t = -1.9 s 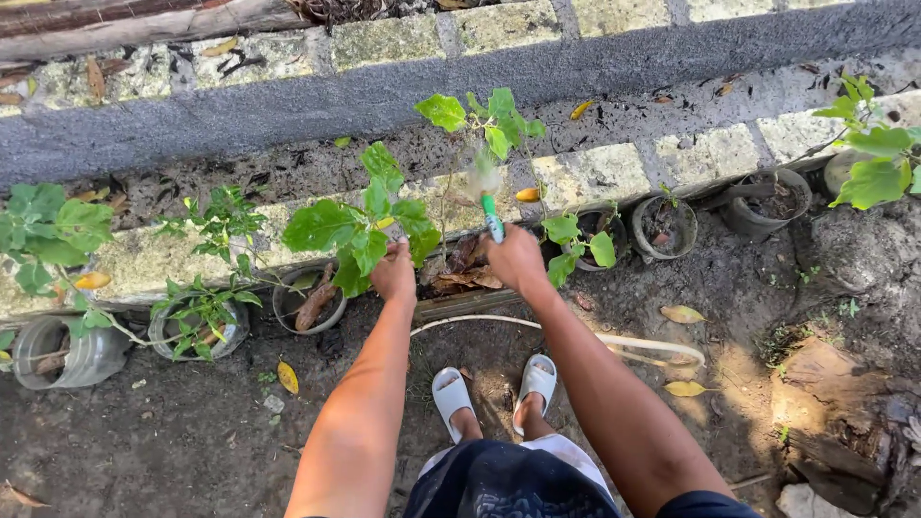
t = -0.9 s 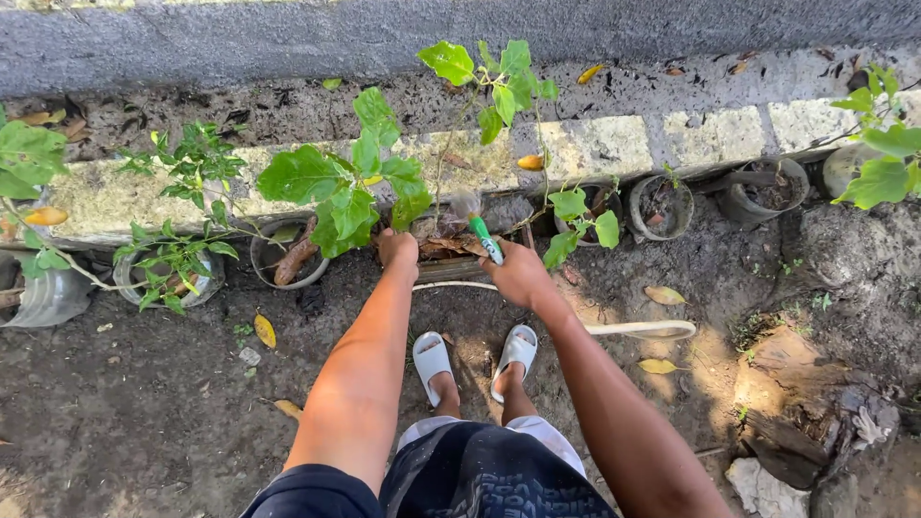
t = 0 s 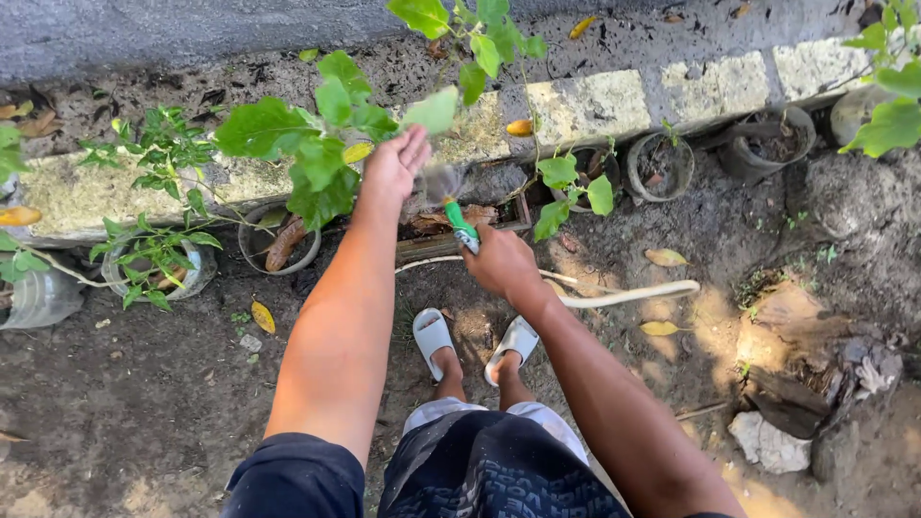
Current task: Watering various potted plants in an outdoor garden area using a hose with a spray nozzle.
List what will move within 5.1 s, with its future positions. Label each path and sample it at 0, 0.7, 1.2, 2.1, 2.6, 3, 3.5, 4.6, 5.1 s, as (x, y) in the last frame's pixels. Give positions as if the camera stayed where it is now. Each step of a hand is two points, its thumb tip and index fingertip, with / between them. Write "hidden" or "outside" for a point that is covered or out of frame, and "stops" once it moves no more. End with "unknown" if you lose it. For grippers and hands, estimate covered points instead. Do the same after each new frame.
green spray nozzle on a white hose: (460, 224) (452, 226) (527, 195) (460, 227) (416, 223) (511, 215) (593, 246) (587, 210) (568, 185)
left hand: (403, 134)/(407, 129) (431, 149)/(404, 149) (425, 158)/(417, 172) (434, 177)/(393, 179) (366, 172)/(365, 165) (429, 194)/(426, 194) (555, 189)/(540, 192) (507, 227)/(488, 221) (473, 252)/(464, 254)
right hand: (463, 251)/(478, 249) (457, 252)/(471, 251) (514, 220)/(525, 224) (469, 255)/(478, 252) (431, 250)/(438, 238) (503, 245)/(513, 240) (583, 272)/(587, 275) (594, 229)/(591, 231) (579, 205)/(576, 210)

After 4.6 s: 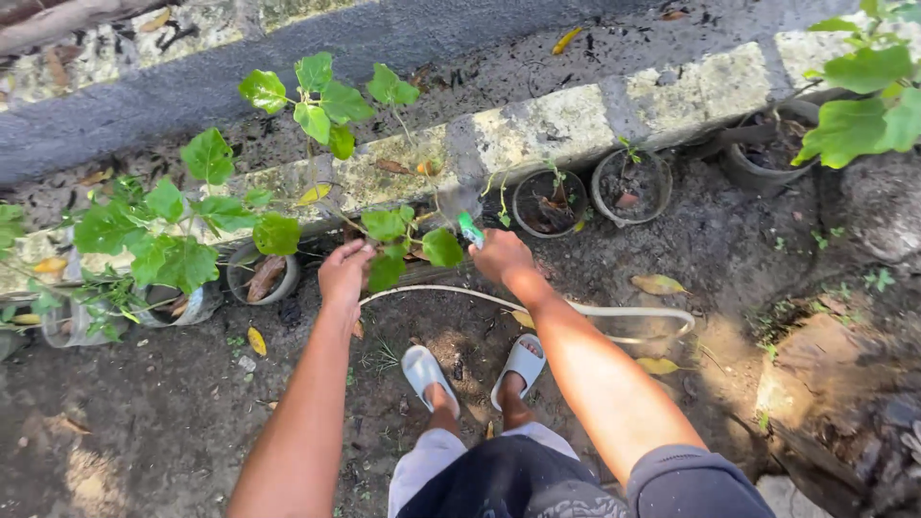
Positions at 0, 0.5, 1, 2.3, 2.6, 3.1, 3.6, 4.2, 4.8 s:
green spray nozzle on a white hose: (471, 229) (455, 205) (452, 193) (468, 192) (463, 188) (458, 184) (461, 183) (452, 193) (454, 193)
small yellow eggplant fruit: (427, 168) (427, 168) (427, 168) (446, 156) (440, 154) (442, 156) (444, 156) (440, 169) (445, 165)
left hand: (370, 249)/(361, 243) (336, 273)/(340, 275) (388, 215)/(390, 203) (439, 149)/(452, 154) (443, 156)/(441, 143) (428, 132)/(445, 139) (440, 132)/(448, 134) (453, 168)/(452, 162) (439, 143)/(434, 134)
right hand: (473, 249)/(483, 249) (461, 224)/(474, 228) (460, 212)/(472, 214) (469, 207)/(481, 211) (466, 204)/(479, 206) (464, 201)/(474, 201) (464, 199)/(475, 200) (461, 213)/(472, 211) (459, 212)/(471, 211)

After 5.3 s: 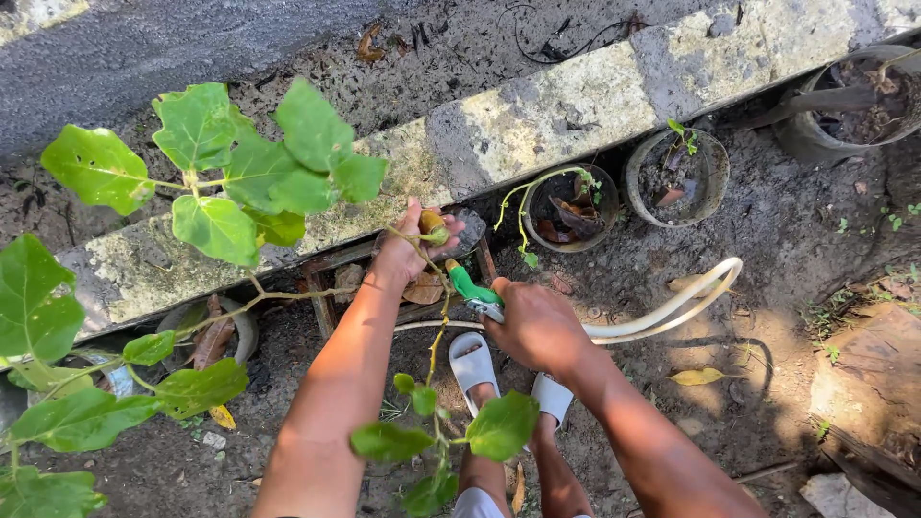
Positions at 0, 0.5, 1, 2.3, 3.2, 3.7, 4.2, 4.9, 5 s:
green spray nozzle on a white hose: (472, 289) (470, 290) (467, 284) (443, 272) (534, 333) (523, 439) (521, 464) outside outside
small yellow eggplant fruit: (432, 223) (422, 188) (424, 189) (413, 210) (436, 227) stops
left hand: (407, 194)/(435, 208) (414, 200)/(430, 203) (438, 204)/(436, 201) (390, 185)/(392, 174) (453, 278)/(421, 256) (402, 336)/(438, 325) (403, 356)/(407, 343) (353, 388)/(360, 382) (283, 425)/(318, 423)
right hand: (489, 323)/(501, 316) (483, 322)/(495, 317) (481, 316)/(493, 312) (466, 307)/(471, 277) (545, 367)/(555, 351) (546, 487)/(557, 457) (548, 506)/(554, 463) outside outside

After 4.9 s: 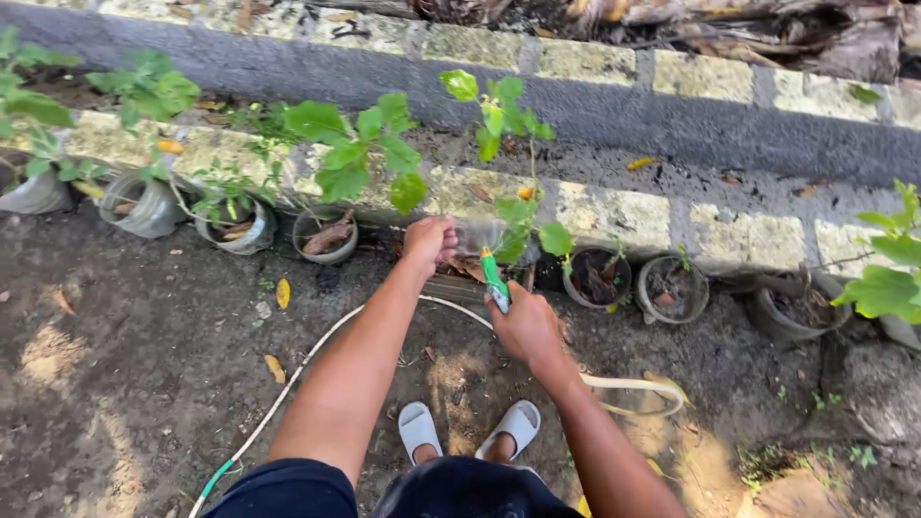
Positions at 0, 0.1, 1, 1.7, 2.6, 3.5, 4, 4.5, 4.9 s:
green spray nozzle on a white hose: (494, 278) (466, 271) (383, 245) (362, 208) (304, 166) (349, 168) (383, 211) (395, 219) (411, 215)
left hand: (449, 220)/(451, 224) (407, 209)/(418, 226) (317, 219)/(319, 221) (319, 174)/(312, 182) (330, 119)/(332, 126) (365, 130)/(367, 136) (358, 148)/(354, 153) (392, 152)/(395, 146) (409, 150)/(411, 144)
right hand: (491, 303)/(503, 307) (462, 293)/(475, 293) (374, 270)/(400, 268) (355, 230)/(381, 225) (291, 186)/(320, 194) (338, 184)/(361, 192) (370, 231)/(393, 236) (390, 230)/(406, 230) (418, 234)/(422, 234)

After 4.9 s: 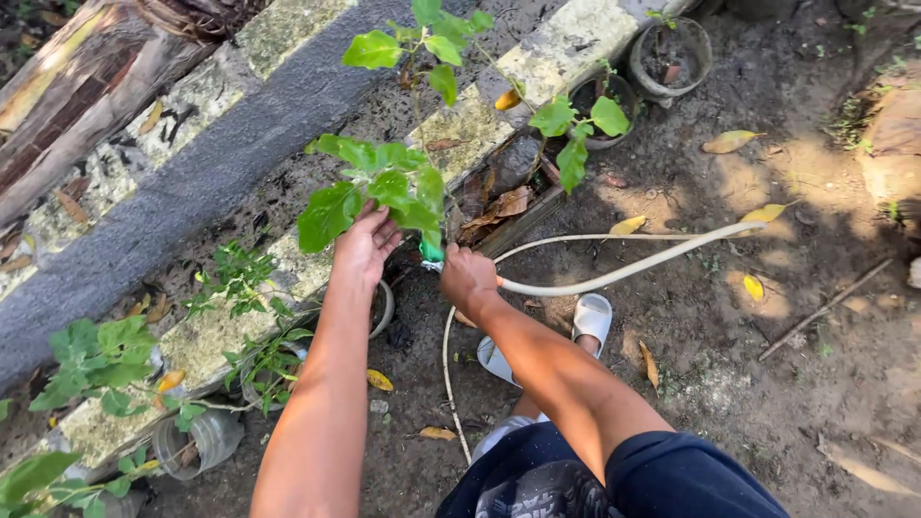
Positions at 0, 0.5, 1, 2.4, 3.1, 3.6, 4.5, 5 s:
green spray nozzle on a white hose: (432, 255) (542, 233) (619, 226) (697, 200) (698, 200) (702, 200) (737, 149) (813, 85)
left hand: (387, 208)/(375, 202) (369, 269)/(347, 264) (496, 271)/(466, 252) (685, 162)/(676, 176) (693, 169)/(679, 183) (688, 170)/(679, 183) (676, 167)/(664, 173) (675, 172)/(659, 176)
right hand: (455, 263)/(456, 259) (554, 258)/(565, 248) (630, 252)/(642, 242) (721, 226)/(722, 213) (723, 222)/(724, 209) (729, 222)/(729, 212) (748, 173)/(743, 173) (813, 113)/(809, 118)

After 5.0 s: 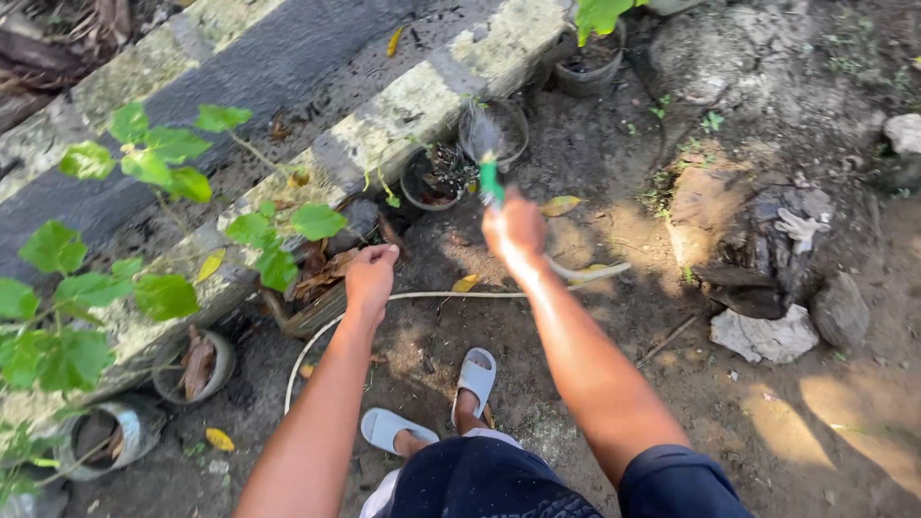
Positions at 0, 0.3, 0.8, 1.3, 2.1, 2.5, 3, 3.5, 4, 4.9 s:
green spray nozzle on a white hose: (491, 181) (574, 112) (570, 111) (475, 215) (401, 253) (324, 314) (280, 383) (172, 426) (199, 382) (175, 351)
left hand: (394, 250)/(392, 251) (401, 252)/(399, 250) (408, 252)/(405, 251) (405, 248)/(405, 249) (357, 263)/(358, 267) (332, 307)/(324, 309) (252, 367)/(263, 367) (140, 436)/(163, 432) (158, 425)/(162, 418) (156, 273)/(152, 265)
right hand: (488, 207)/(497, 208) (562, 144)/(569, 149) (560, 137)/(572, 147) (482, 240)/(489, 237) (409, 276)/(426, 268) (341, 347)/(348, 320) (295, 428)/(316, 389) (203, 463)/(225, 427) (219, 421)/(245, 390) (192, 392)/(224, 353)

